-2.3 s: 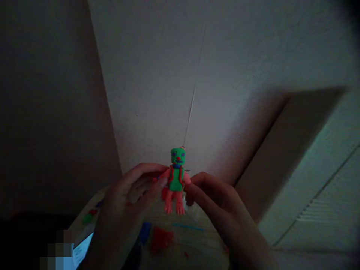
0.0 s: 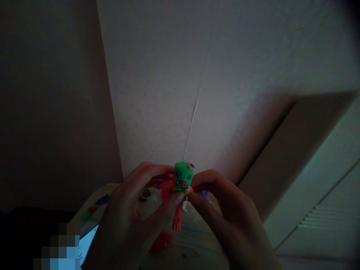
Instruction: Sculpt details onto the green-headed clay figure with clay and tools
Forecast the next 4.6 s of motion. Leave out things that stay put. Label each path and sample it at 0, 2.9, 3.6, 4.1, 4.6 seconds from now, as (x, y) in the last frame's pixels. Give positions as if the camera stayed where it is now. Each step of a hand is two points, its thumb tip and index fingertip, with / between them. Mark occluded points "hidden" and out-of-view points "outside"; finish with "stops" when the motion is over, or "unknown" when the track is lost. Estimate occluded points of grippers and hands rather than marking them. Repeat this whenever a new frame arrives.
green-headed clay figure: (180, 194) (163, 190) (160, 196) stops
red-handled scissors: hidden outside (201, 229) (218, 171) (220, 191)
left hand: (184, 184)/(181, 177) (164, 189)/(154, 170) (164, 189)/(157, 177) (161, 191)/(153, 175) (161, 191)/(153, 180)
right hand: (186, 191)/(185, 194) outside (216, 227)/(211, 225) (225, 185)/(221, 176) (230, 198)/(227, 184)

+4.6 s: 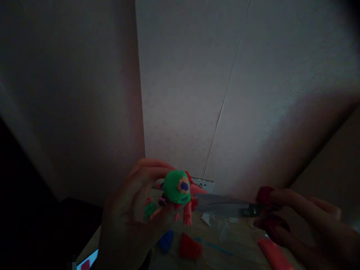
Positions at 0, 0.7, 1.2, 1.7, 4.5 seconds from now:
green-headed clay figure: (179, 195) (187, 208) (191, 216) (193, 217) (197, 212)
red-handled scissors: (249, 209) (259, 212) (253, 211) (253, 211) (224, 225)
left hand: (182, 193)/(175, 181) (185, 198)/(193, 195) (192, 200)/(203, 220) (193, 200)/(207, 205) (199, 205)/(200, 194)
right hand: (262, 220)/(258, 202) (279, 215)/(275, 203) (274, 215)/(268, 201) (276, 217)/(267, 202) unknown

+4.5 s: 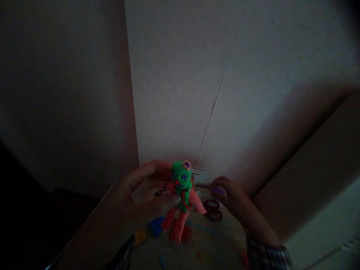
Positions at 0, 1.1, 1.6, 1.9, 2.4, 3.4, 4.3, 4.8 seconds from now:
green-headed clay figure: (182, 198) (182, 199) (182, 200) (181, 201) (181, 197) (180, 199) (192, 195) (193, 195)
left hand: (185, 192)/(186, 181) (192, 198)/(189, 188) (193, 199)/(190, 188) (189, 195)/(188, 188) (182, 190)/(184, 179) (182, 189)/(180, 172) (182, 190)/(181, 184) (180, 188)/(179, 185)

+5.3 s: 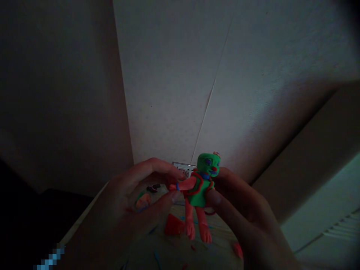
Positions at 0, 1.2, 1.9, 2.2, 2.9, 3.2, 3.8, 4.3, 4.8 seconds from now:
green-headed clay figure: (200, 192) (195, 195) (189, 190) (188, 188) (192, 192) (192, 192) (193, 192) (190, 188) (190, 189)
left hand: (186, 187)/(184, 183) (193, 195)/(189, 174) (191, 182)/(189, 171) (190, 183)/(188, 170) (190, 187)/(189, 171) (190, 189)/(189, 172) (190, 188)/(189, 171) (190, 182)/(189, 172) (192, 183)/(189, 171)
right hand: (201, 189)/(193, 175) (195, 193)/(189, 180) (198, 192)/(195, 180) (198, 196)/(198, 197) (197, 190)/(195, 193) (198, 188)/(197, 196) (202, 190)/(196, 192) (199, 187)/(195, 192) (197, 188)/(196, 195)

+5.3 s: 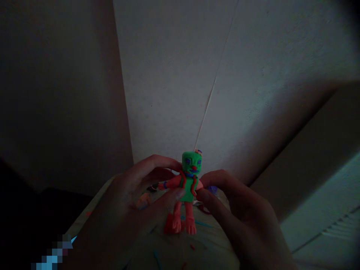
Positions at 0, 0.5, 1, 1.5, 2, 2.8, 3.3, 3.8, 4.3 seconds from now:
right hand: (194, 185)/(192, 193) (196, 185)/(192, 191) (195, 186)/(192, 190) (195, 187)/(194, 189) (197, 186)/(195, 187) (197, 188)/(194, 182) (200, 189)/(195, 185) (199, 191)/(195, 187) (200, 191)/(196, 183)

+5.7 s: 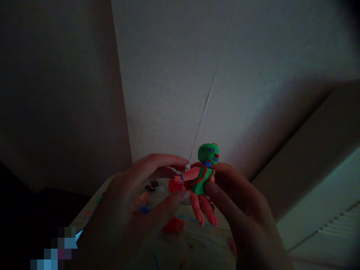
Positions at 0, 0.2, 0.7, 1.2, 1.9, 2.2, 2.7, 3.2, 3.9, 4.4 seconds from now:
green-headed clay figure: (201, 181) (203, 180) (201, 181) (201, 183) (199, 184) (197, 185) (195, 182) (203, 177) (190, 178) (202, 177)
left hand: (192, 183)/(188, 169) (188, 177)/(186, 173) (185, 178)/(184, 176) (186, 178)/(183, 178) (190, 177)/(184, 177) (190, 173)/(189, 174) (186, 172)/(185, 175) (188, 175)/(183, 168) (192, 179)/(188, 160) (183, 180)/(187, 165)
right hand: (202, 181)/(195, 170) (203, 180)/(196, 171) (201, 181)/(195, 170) (200, 184)/(197, 171) (196, 188)/(192, 171) (195, 188)/(192, 171) (194, 184)/(191, 170) (207, 176)/(199, 168) (215, 175)/(196, 171) (206, 173)/(197, 167)

